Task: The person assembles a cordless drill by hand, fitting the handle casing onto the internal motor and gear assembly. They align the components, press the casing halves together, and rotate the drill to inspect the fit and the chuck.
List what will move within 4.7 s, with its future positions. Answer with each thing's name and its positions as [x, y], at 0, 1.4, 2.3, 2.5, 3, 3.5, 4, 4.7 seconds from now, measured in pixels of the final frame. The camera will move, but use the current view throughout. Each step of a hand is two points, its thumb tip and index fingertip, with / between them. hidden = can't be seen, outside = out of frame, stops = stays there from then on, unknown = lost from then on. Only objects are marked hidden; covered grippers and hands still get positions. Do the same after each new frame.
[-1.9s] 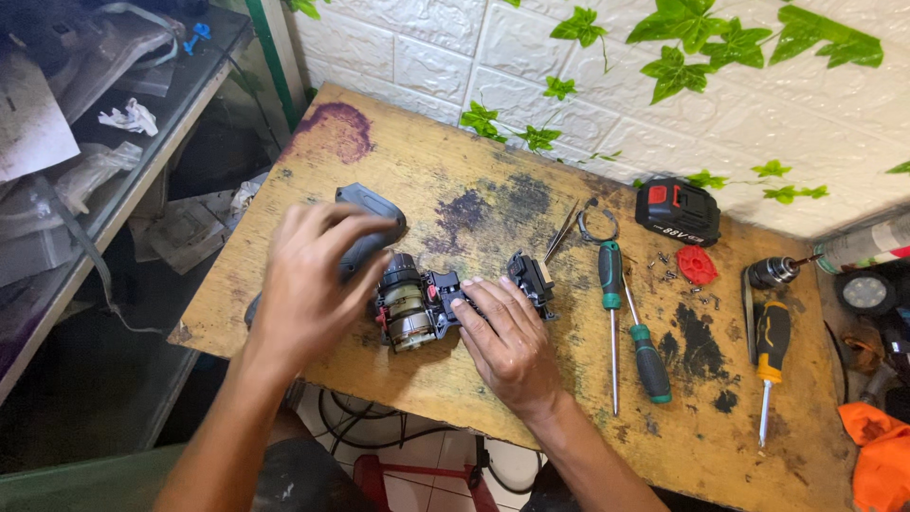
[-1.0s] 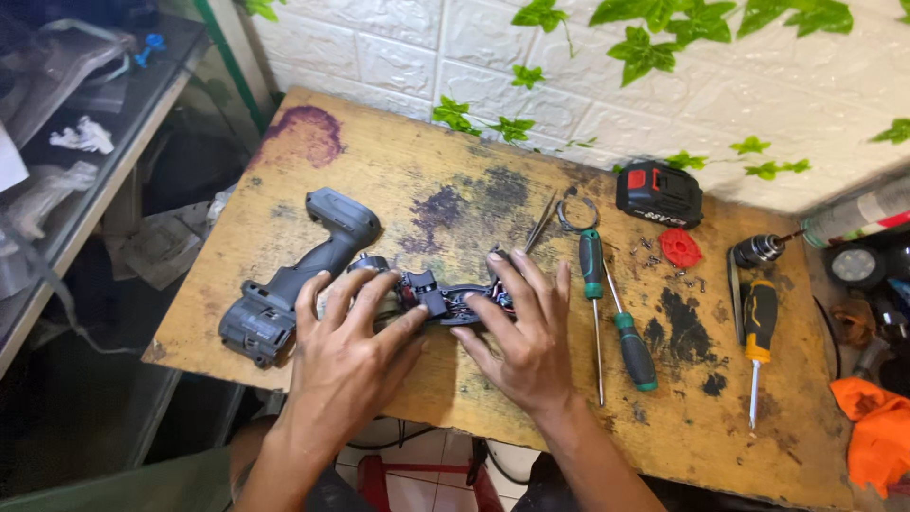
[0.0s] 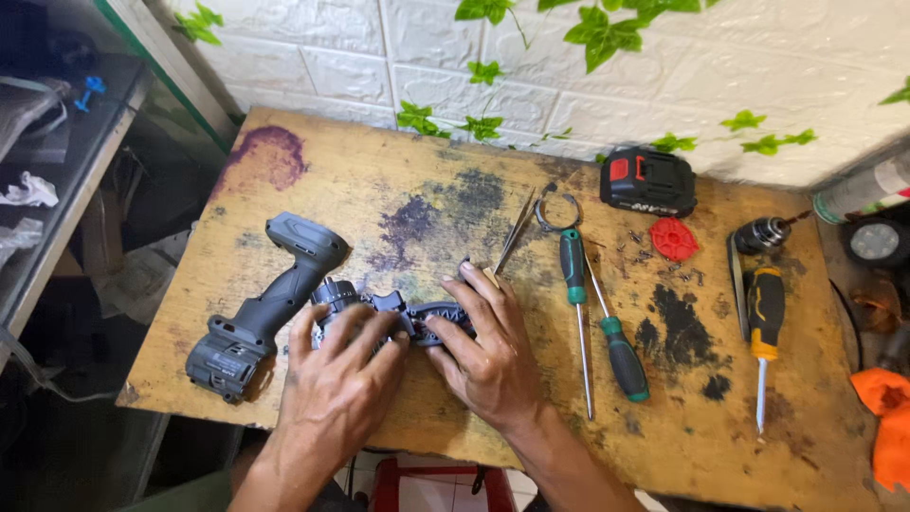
gray drill casing half: [279, 299] [279, 299] [279, 299] [279, 298] [276, 301] [276, 305] [277, 293] [278, 273]
left hand: [400, 354]/[403, 338] [410, 352]/[403, 338] [236, 362]/[196, 337] [229, 368]/[185, 342] [274, 398]/[208, 331] [251, 390]/[209, 341] [240, 399]/[201, 347] [268, 357]/[224, 325]
right hand: [432, 335]/[431, 321] [426, 338]/[434, 327] [478, 305]/[495, 267] [457, 312]/[492, 264] [456, 311]/[489, 264] [456, 312]/[489, 265] [457, 311]/[488, 265] [459, 306]/[490, 263]

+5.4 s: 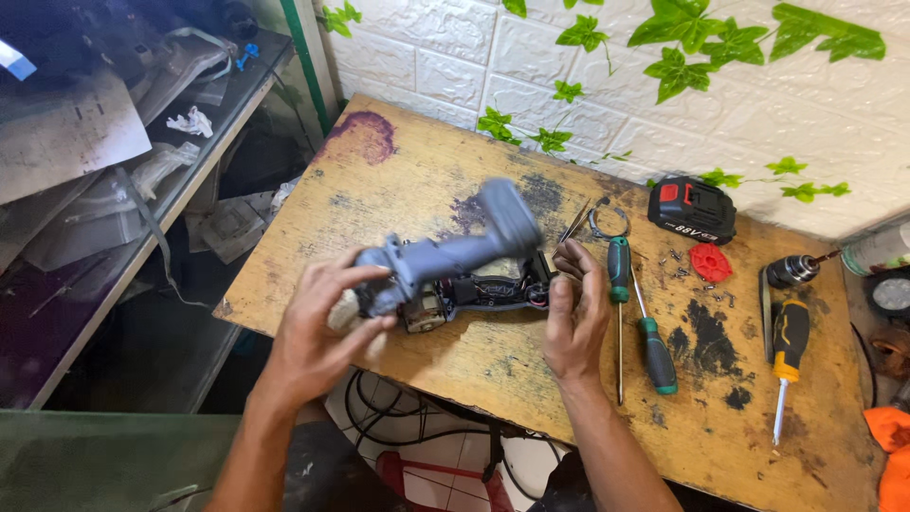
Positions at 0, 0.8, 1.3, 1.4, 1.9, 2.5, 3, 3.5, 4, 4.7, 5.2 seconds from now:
gray drill casing half: [449, 256] [487, 281] stops
left hand: [387, 321]/[384, 271] [431, 331]/[436, 278] [429, 335]/[438, 281] [428, 335]/[437, 282] [427, 333]/[436, 280] [431, 327]/[435, 275] [431, 325]/[436, 274] [431, 325]/[435, 272] [427, 330]/[433, 279] [427, 330]/[432, 279] [456, 331]/[457, 264]
right hand: [562, 277]/[568, 242] [566, 273]/[567, 251] [569, 278]/[567, 266] [572, 278]/[568, 268] [577, 271]/[565, 275] [579, 274]/[567, 269] [583, 272]/[568, 270] [580, 271]/[565, 269] [578, 272]/[565, 272] [573, 264]/[563, 282] [571, 271]/[563, 288]

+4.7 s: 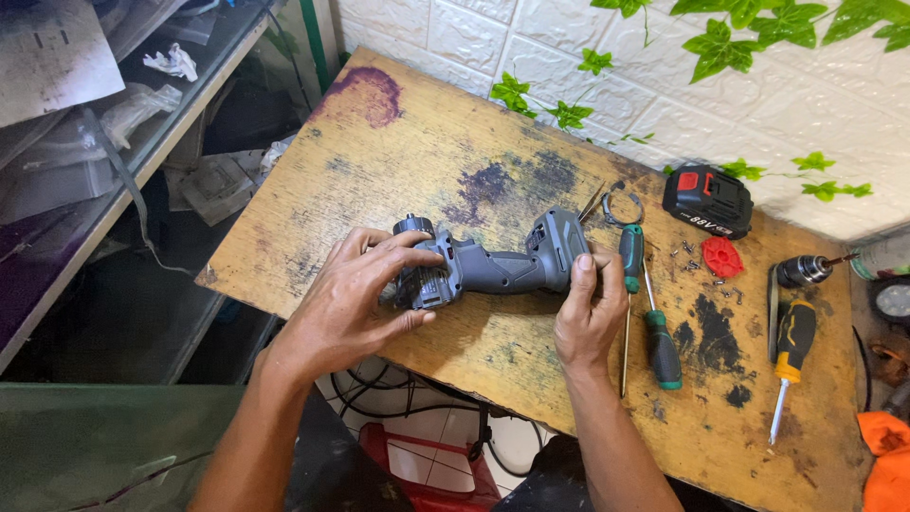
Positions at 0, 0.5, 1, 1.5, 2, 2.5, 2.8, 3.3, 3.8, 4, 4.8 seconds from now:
left hand: [432, 316]/[441, 261] [461, 317]/[467, 246] [455, 336]/[461, 231] [474, 328]/[456, 254] [482, 319]/[473, 278] [474, 318]/[459, 269] [472, 326]/[454, 278] [480, 322]/[459, 284] stops
right hand: [591, 253]/[578, 271] [587, 260]/[575, 277] [587, 259]/[574, 275] [571, 209]/[581, 191] [542, 178]/[533, 177] [546, 181]/[535, 179] [549, 179]/[538, 178] [547, 177]/[538, 176] [545, 177]/[535, 175] stops

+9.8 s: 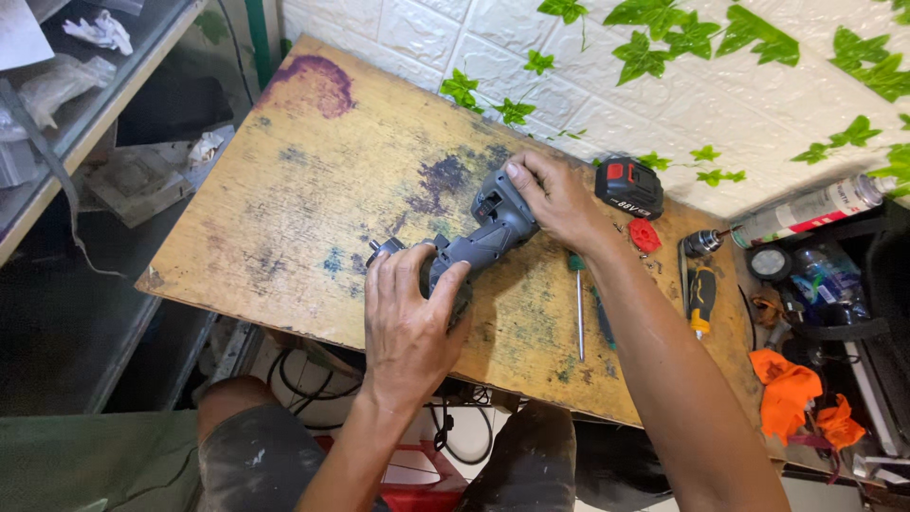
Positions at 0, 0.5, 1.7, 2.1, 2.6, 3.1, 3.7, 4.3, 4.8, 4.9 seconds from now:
gray drill casing half: [476, 249] [480, 254] [487, 255] [407, 201] [446, 217] [476, 244] [482, 249] stops
left hand: [464, 305]/[463, 266] [471, 303]/[470, 276] [486, 311]/[487, 295] [408, 267]/[387, 257] [433, 271]/[416, 260] [464, 291]/[453, 277] [474, 292]/[466, 279] [472, 293]/[464, 281] [477, 290]/[467, 277] [480, 289]/[470, 276]
right hand: [511, 164]/[504, 173] [515, 162]/[504, 172] [530, 165]/[516, 182] [509, 202]/[504, 187] [511, 202]/[508, 188] [550, 197]/[538, 204] [551, 204]/[541, 213] stops

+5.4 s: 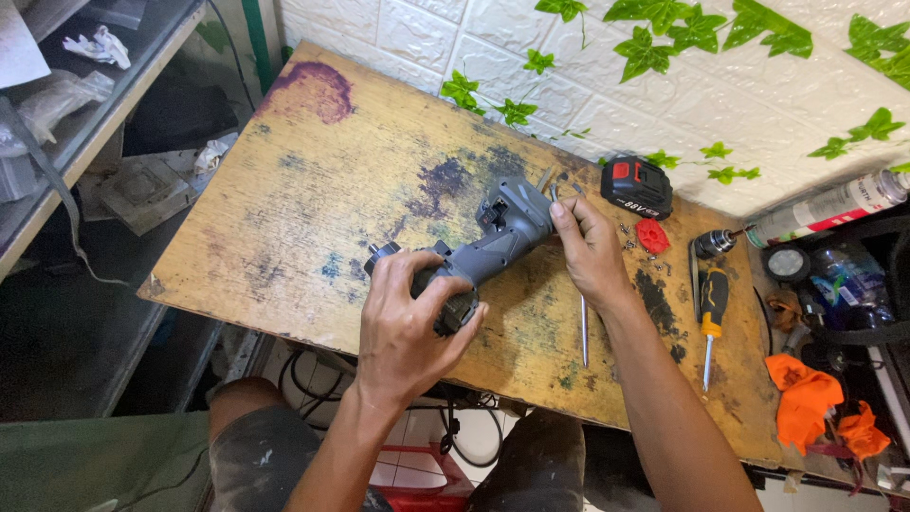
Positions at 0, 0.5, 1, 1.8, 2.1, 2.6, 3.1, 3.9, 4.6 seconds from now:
gray drill casing half: [483, 255] [477, 250] [459, 227] [409, 223] [456, 226] [471, 223] [481, 224] [477, 233] [466, 231]
drill body with motor and gear assembly: [481, 267] [475, 264] [455, 247] [409, 238] [466, 240] [469, 234] [479, 234] [475, 244] [465, 242]
left hand: [480, 305]/[466, 289] [458, 296]/[450, 281] [405, 250]/[416, 220] [425, 286]/[427, 244] [467, 309]/[505, 193] [490, 306]/[512, 206] [488, 302]/[508, 205] [478, 305]/[509, 219] [455, 299]/[464, 237]
right hand: [558, 204]/[551, 225] [555, 211]/[544, 228] [529, 252]/[519, 271] [511, 312]/[529, 276] [508, 313]/[521, 280] [500, 264]/[497, 261] [517, 257]/[513, 258] [522, 264]/[512, 268] [518, 272]/[509, 267]

